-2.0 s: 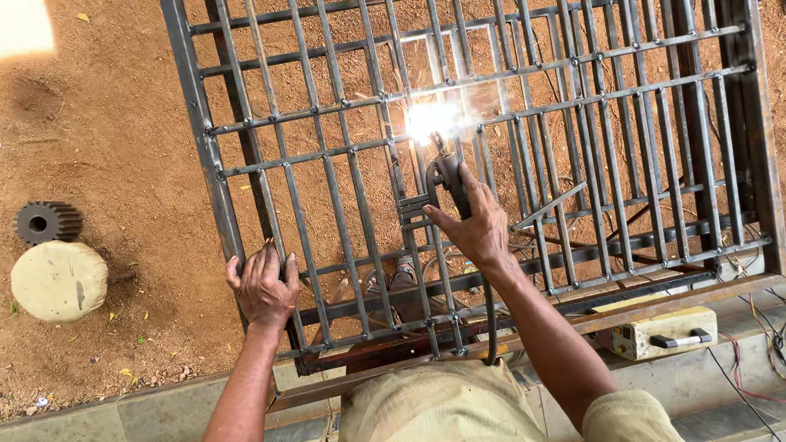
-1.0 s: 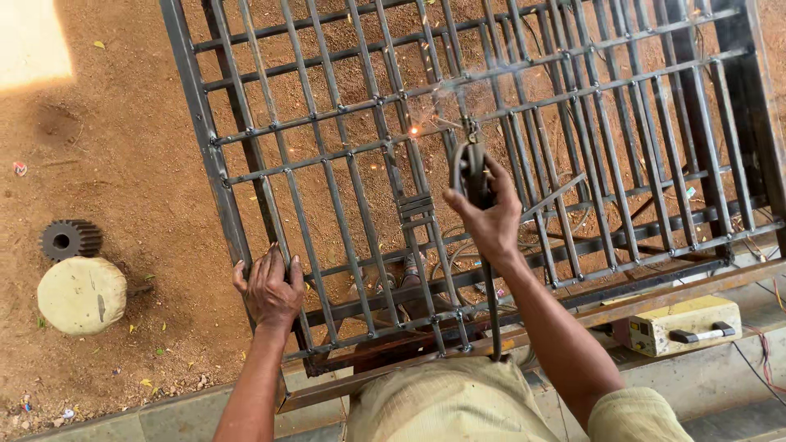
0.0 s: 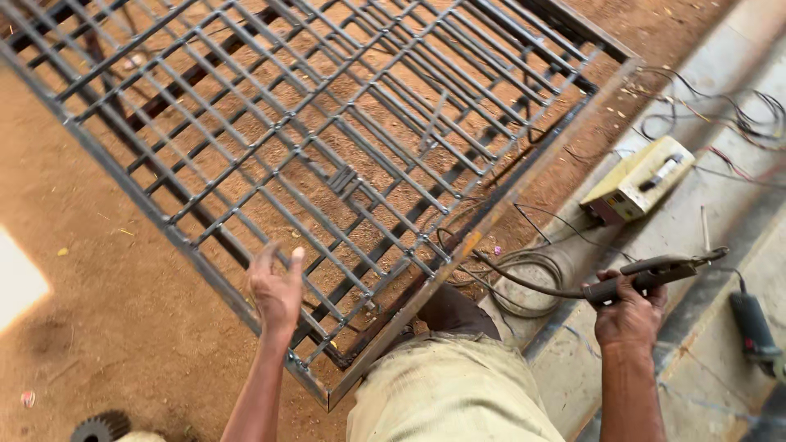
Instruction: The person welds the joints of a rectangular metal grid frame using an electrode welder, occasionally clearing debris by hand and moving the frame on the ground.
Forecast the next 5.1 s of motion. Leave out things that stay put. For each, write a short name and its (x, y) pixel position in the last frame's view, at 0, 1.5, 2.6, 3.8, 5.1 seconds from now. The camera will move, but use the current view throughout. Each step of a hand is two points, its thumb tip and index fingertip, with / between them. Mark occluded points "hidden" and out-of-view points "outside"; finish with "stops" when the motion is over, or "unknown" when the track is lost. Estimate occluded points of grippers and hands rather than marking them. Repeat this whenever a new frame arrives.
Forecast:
black welding electrode holder: (641, 279) (708, 239) (719, 272) (628, 164) (577, 180)
short square steel piece: (351, 190) (357, 198) (409, 212) (520, 164) (530, 169)
left hand: (303, 250)/(280, 239) (353, 212)/(350, 207) (400, 220)/(398, 215) (505, 184)/(494, 187) (514, 179)/(503, 182)
right hand: (619, 276)/(643, 269) (694, 221)/(690, 221) (707, 265)/(711, 261) (624, 185)/(618, 171) (571, 212)/(580, 164)

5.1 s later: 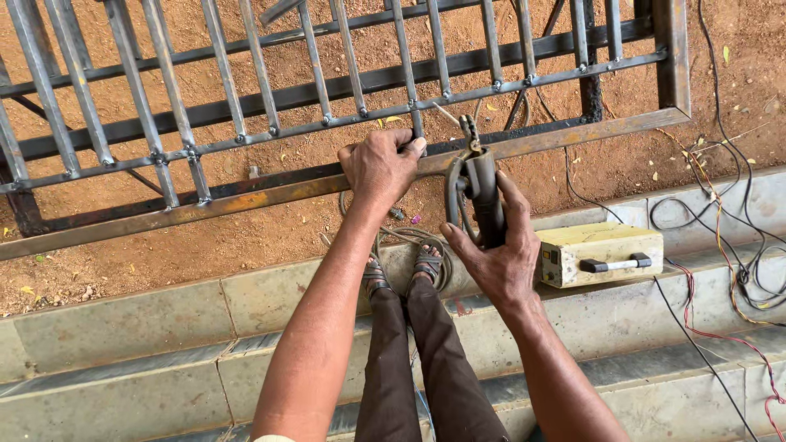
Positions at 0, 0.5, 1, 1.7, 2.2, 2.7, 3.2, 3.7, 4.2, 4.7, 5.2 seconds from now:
black welding electrode holder: (483, 194) (474, 192) (474, 191) (472, 191) (468, 190) (465, 190) (465, 191) (464, 190) (498, 188) (526, 204) (540, 209)
left hand: (426, 143)/(416, 140) (426, 145)/(415, 142) (426, 143)/(416, 140) (426, 142)/(416, 139) (426, 143)/(416, 141) (427, 142)/(418, 144) (424, 141)/(418, 143) (423, 142)/(419, 147) (425, 144)/(415, 142) (423, 147)/(415, 144) (417, 158)/(405, 150)
right hand: (446, 228)/(501, 174) (439, 229)/(491, 173) (440, 227)/(490, 172) (439, 228)/(489, 172) (436, 227)/(484, 172) (434, 227)/(482, 172) (434, 225)/(483, 171) (435, 224)/(481, 171) (461, 221)/(516, 173) (488, 229)/(543, 189) (501, 230)/(557, 193)

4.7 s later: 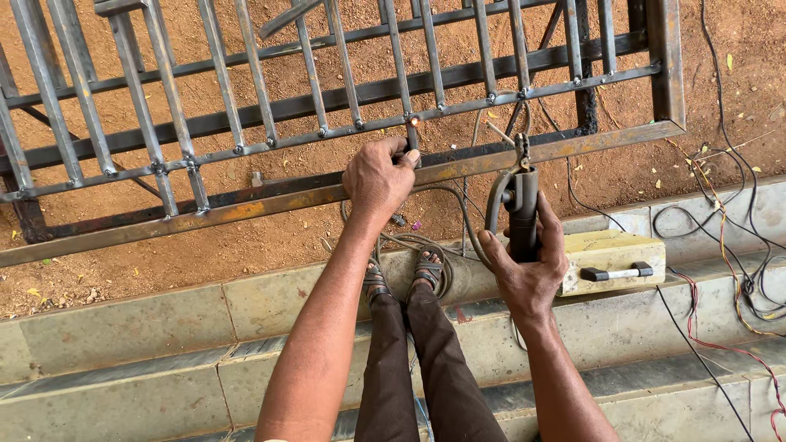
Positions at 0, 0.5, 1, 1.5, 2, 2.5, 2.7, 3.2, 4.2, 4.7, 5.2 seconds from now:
black welding electrode holder: (522, 211) (535, 216) (526, 215) (529, 218) (557, 238) (563, 234) (565, 242) (581, 255) (582, 228) (576, 224) (574, 221)
short square steel piece: (413, 139) (410, 147) (411, 145) (419, 143) (427, 147) stops
short square steel piece: (120, 9) (120, 9) (120, 9) (120, 9) (120, 9) (148, 10) (143, 20) (462, 162) (465, 148) (478, 141) (480, 138)
left hand: (419, 155)/(411, 153) (414, 166)/(402, 159) (418, 164)/(404, 164) (417, 158)/(412, 160) (320, 107)/(314, 107) (155, 43)/(149, 20) (153, 52)/(149, 23) (454, 169)/(449, 167) (454, 165)/(454, 158) (466, 159)/(464, 152) (465, 157)/(454, 141)
right hand: (483, 237)/(539, 196) (497, 238)/(552, 201) (490, 239)/(543, 201) (493, 240)/(548, 203) (520, 252)/(572, 237) (522, 242)/(566, 236) (520, 237)/(560, 227) (546, 268)/(588, 250) (545, 249)/(592, 213) (538, 245)/(587, 206) (536, 242)/(583, 205)

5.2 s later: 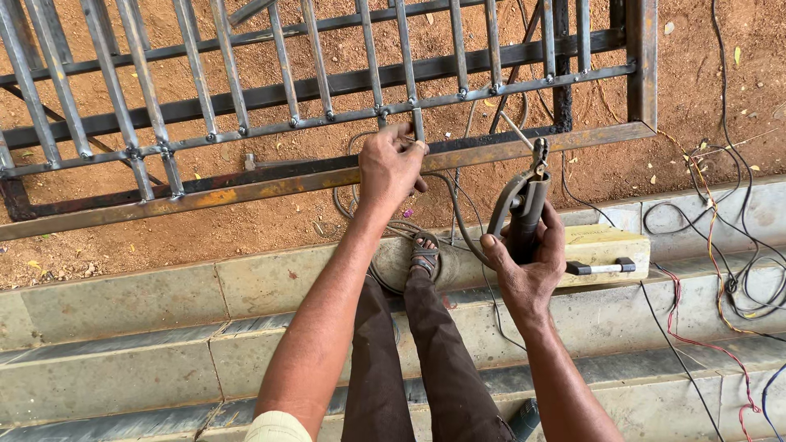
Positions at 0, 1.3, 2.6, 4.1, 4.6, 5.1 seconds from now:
black welding electrode holder: (526, 216) (526, 217) (537, 222) (548, 228) (543, 227) (541, 227)
short square steel piece: (419, 126) (412, 130) (316, 185) (415, 145) (410, 136) (413, 138)
left hand: (420, 145)/(411, 128) (423, 144)/(416, 141) (324, 185)/(320, 174) (417, 155)/(418, 144) (411, 149)/(417, 151) (417, 161)/(416, 154)
right hand: (486, 236)/(537, 199) (488, 237)/(537, 203) (497, 240)/(546, 208) (507, 244)/(557, 216) (505, 244)/(552, 215) (503, 244)/(551, 214)

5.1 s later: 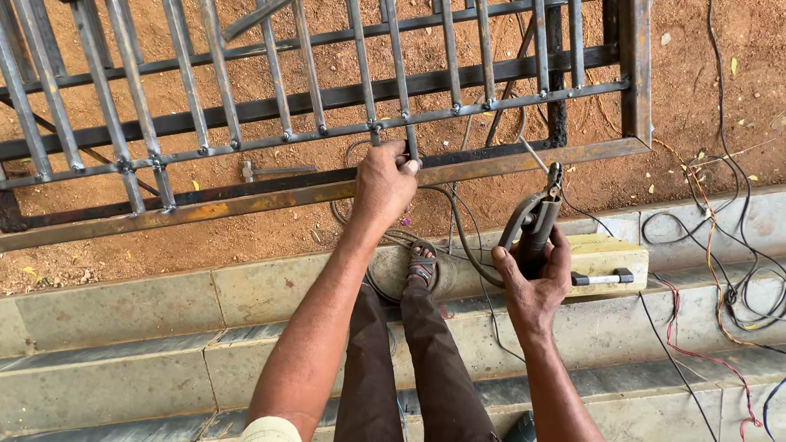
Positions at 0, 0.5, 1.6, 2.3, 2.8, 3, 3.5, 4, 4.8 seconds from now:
black welding electrode holder: (538, 233) (535, 233) (468, 213) (455, 205) (455, 206) (456, 206) (453, 206) (452, 206) (463, 203)
left hand: (414, 166)/(414, 159) (415, 163)/(409, 151) (410, 160)/(402, 145) (410, 162)/(410, 151) (411, 161)/(410, 150) (410, 160)/(407, 146) (411, 161)/(410, 149) (409, 163)/(412, 155) (411, 159)/(417, 151)
right hand: (500, 250)/(547, 220) (493, 253)/(544, 221) (433, 245)/(481, 195) (422, 236)/(467, 183) (419, 237)/(467, 183) (422, 236)/(470, 185) (420, 238)/(467, 186) (419, 237)/(467, 185) (431, 234)/(480, 185)

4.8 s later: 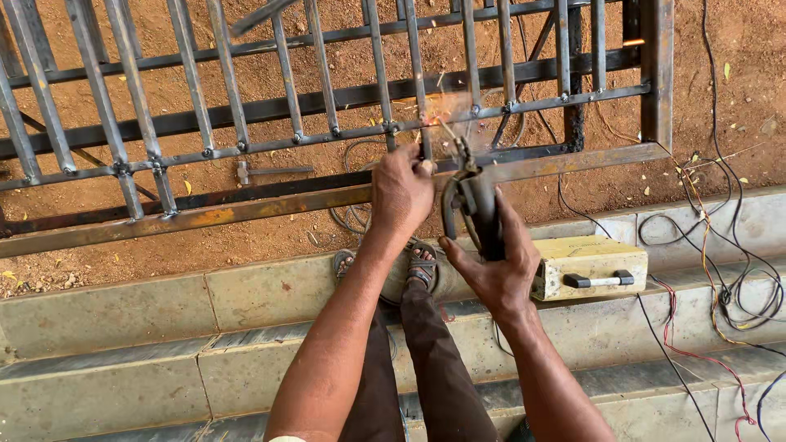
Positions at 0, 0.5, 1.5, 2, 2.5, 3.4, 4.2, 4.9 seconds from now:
black welding electrode holder: (480, 211) (474, 213) (473, 214) (535, 211) (631, 187) (609, 190) (607, 198) (607, 198)
short square steel piece: (426, 145) (427, 145) (429, 147) (426, 150) (428, 151) (441, 165) stops
long loose steel bar: (262, 15) (262, 15) (262, 15) (262, 15) (262, 15) (262, 15) (262, 15) (289, 18)
left hand: (425, 165)/(432, 156) (426, 168)/(424, 152) (426, 168)/(429, 156) (422, 171)/(422, 158) (425, 170)/(426, 162) (424, 177)/(417, 160) (306, 175)/(283, 164) (325, 167)/(309, 154)
right hand: (447, 241)/(499, 193) (442, 243)/(491, 195) (443, 245)/(488, 194) (490, 229)/(544, 196) (578, 192)/(634, 184) (560, 182)/(606, 174) (430, 238)/(431, 230) (374, 14)/(367, 9)

